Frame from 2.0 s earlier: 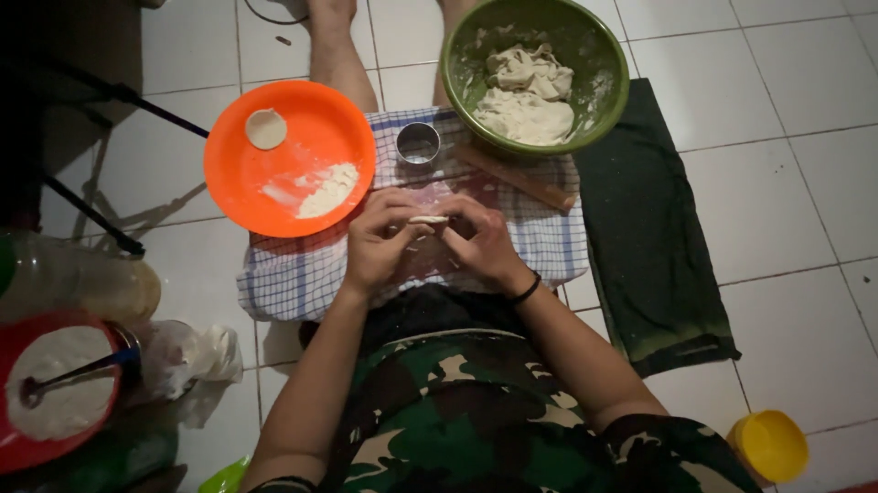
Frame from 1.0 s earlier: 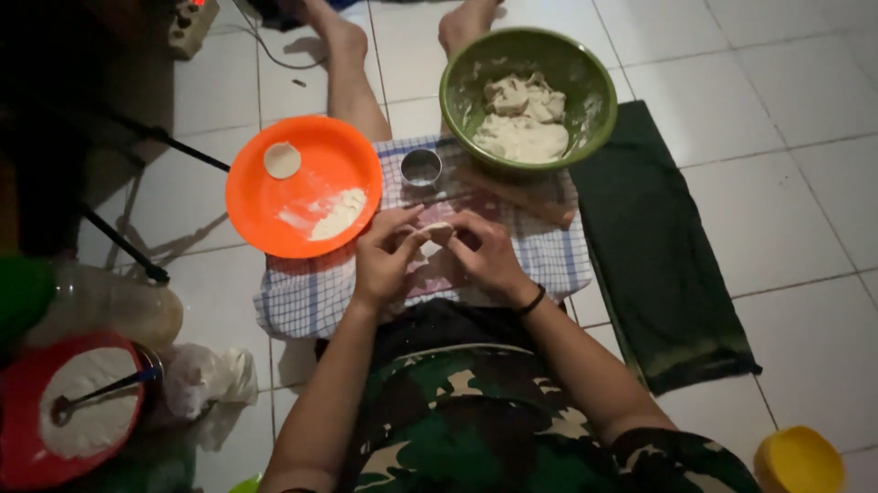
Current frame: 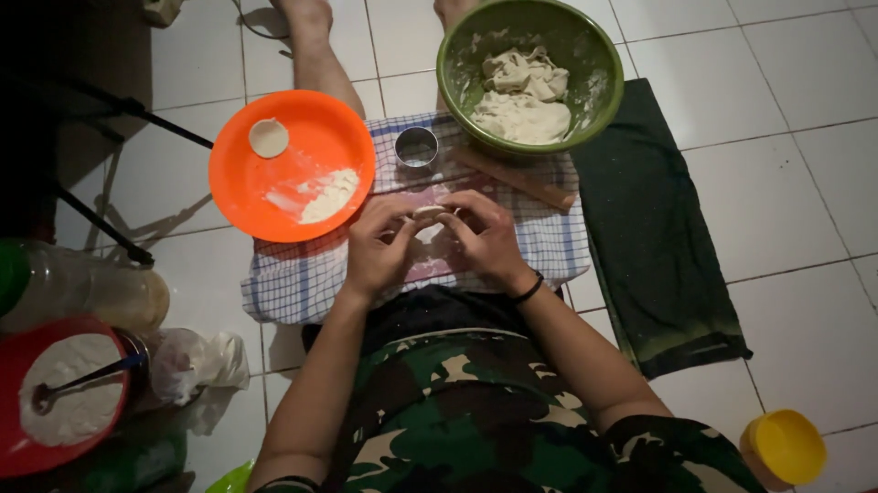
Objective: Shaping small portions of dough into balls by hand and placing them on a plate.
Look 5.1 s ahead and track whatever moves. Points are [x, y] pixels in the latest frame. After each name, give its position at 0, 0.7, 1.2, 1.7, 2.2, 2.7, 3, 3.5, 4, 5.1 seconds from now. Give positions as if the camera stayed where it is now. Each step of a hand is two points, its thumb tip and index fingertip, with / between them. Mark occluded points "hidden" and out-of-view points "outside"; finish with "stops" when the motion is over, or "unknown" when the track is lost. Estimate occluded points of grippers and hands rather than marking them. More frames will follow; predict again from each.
right hand: [435, 216]/[436, 204] [431, 228]/[427, 201] [438, 224]/[433, 211] [436, 218]/[431, 215] [435, 225]/[431, 214] [427, 228]/[426, 205] [428, 231]/[426, 210] [425, 228]/[423, 210] [427, 234]/[428, 214] [432, 230]/[429, 217]

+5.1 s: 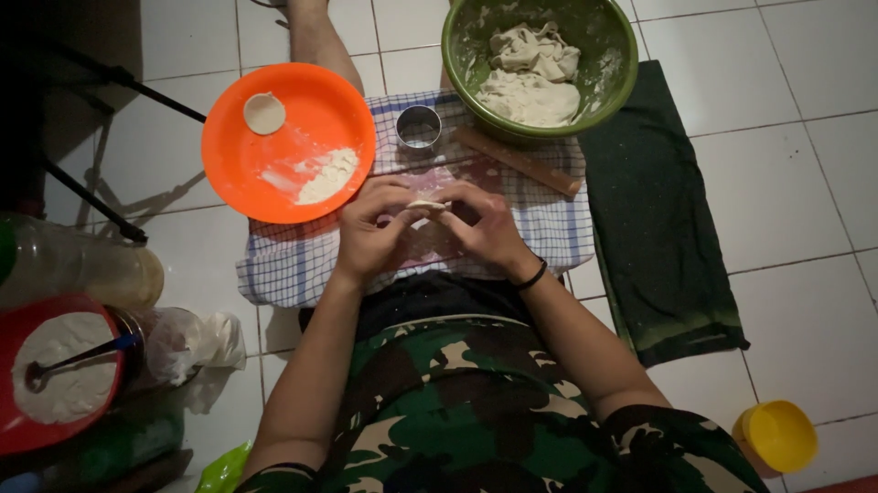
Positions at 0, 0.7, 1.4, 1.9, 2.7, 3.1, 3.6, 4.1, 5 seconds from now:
left hand: [429, 213]/[422, 203] [430, 216]/[421, 204] [432, 219]/[431, 205] [426, 216]/[420, 200] [429, 215]/[420, 191] [430, 215]/[421, 202] [431, 215]/[427, 207] [412, 196]/[410, 189] [425, 193]/[420, 186]
right hand: [435, 215]/[432, 201] [434, 219]/[431, 210] [439, 202]/[438, 191] [441, 208]/[425, 203] [441, 209]/[438, 197] [435, 215]/[432, 205] [437, 214]/[437, 211] [443, 199]/[440, 185] [460, 189]/[461, 212]

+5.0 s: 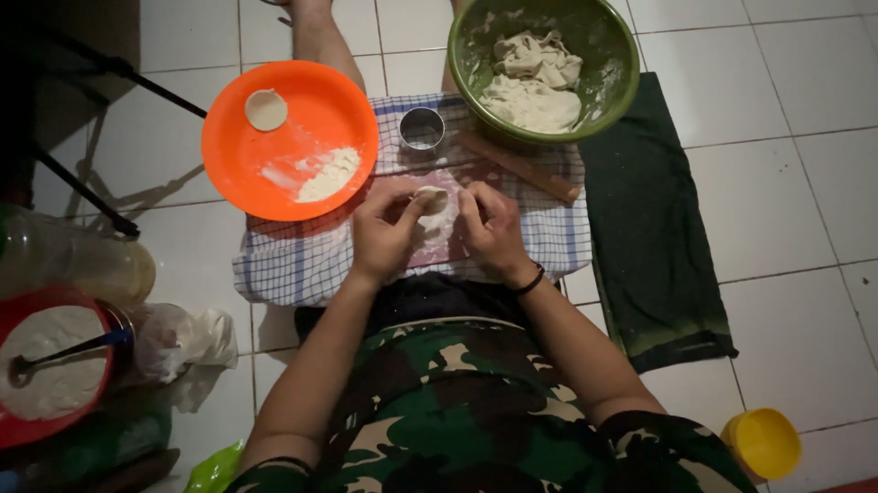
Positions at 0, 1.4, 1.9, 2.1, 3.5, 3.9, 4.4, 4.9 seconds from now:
left hand: [426, 194]/[421, 187] [434, 203]/[431, 195] [442, 209]/[443, 199] [443, 210]/[445, 200] [445, 214]/[445, 209] [441, 209]/[441, 206] [439, 206]/[440, 209] [423, 196]/[426, 197]
right hand: [461, 191]/[462, 214] [440, 204]/[449, 203] [443, 209]/[451, 211] [444, 206]/[454, 212] [446, 205]/[450, 213] [439, 216]/[438, 193] [435, 217]/[434, 196] [425, 223]/[433, 190]

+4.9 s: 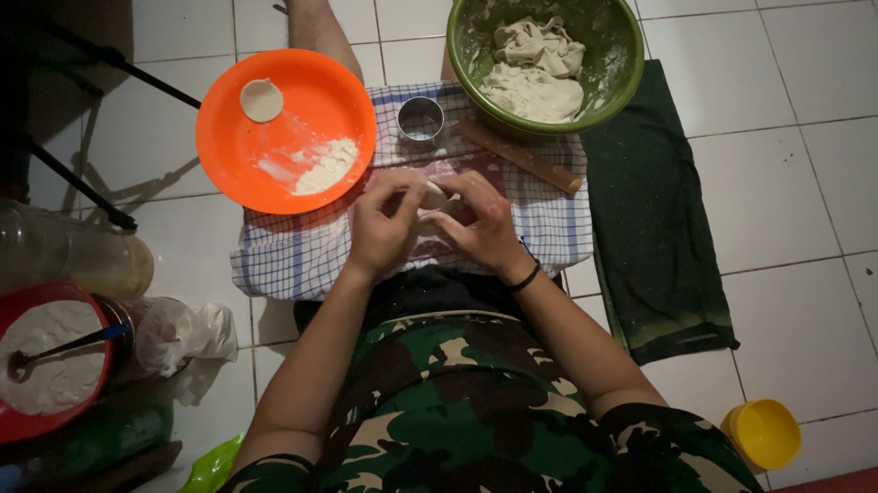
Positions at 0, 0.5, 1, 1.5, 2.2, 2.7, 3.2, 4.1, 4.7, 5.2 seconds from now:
left hand: [421, 187]/[425, 187] [438, 202]/[429, 181] [435, 204]/[432, 194] [431, 201]/[426, 191] [432, 198]/[431, 193] [426, 191]/[424, 186] [421, 189]/[420, 183] [428, 198]/[423, 191] [443, 211]/[431, 184] [437, 207]/[430, 203]
right hand: [424, 214]/[432, 181] [437, 195]/[439, 186] [437, 198]/[439, 195] [433, 202]/[433, 191] [438, 200]/[438, 197] [442, 196]/[435, 192] [436, 195]/[435, 176] [434, 203]/[434, 188] [444, 210]/[442, 202] [439, 208]/[435, 200]

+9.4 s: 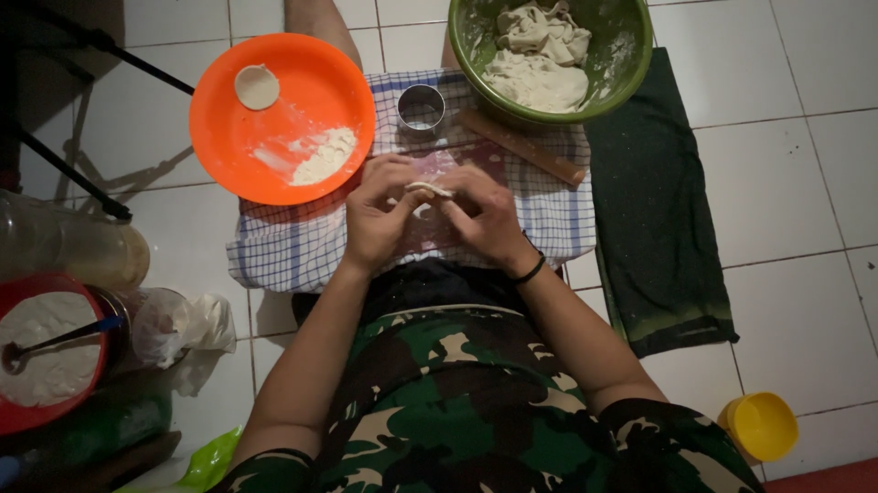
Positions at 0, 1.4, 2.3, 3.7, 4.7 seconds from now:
left hand: [432, 192]/[427, 188] [435, 191]/[429, 174] [435, 195]/[425, 171] [412, 165]/[413, 152] [409, 161]/[413, 155]
right hand: [439, 199]/[435, 189] [453, 186]/[449, 179] [442, 191]/[446, 184] [420, 203]/[424, 191] [414, 205]/[427, 196]

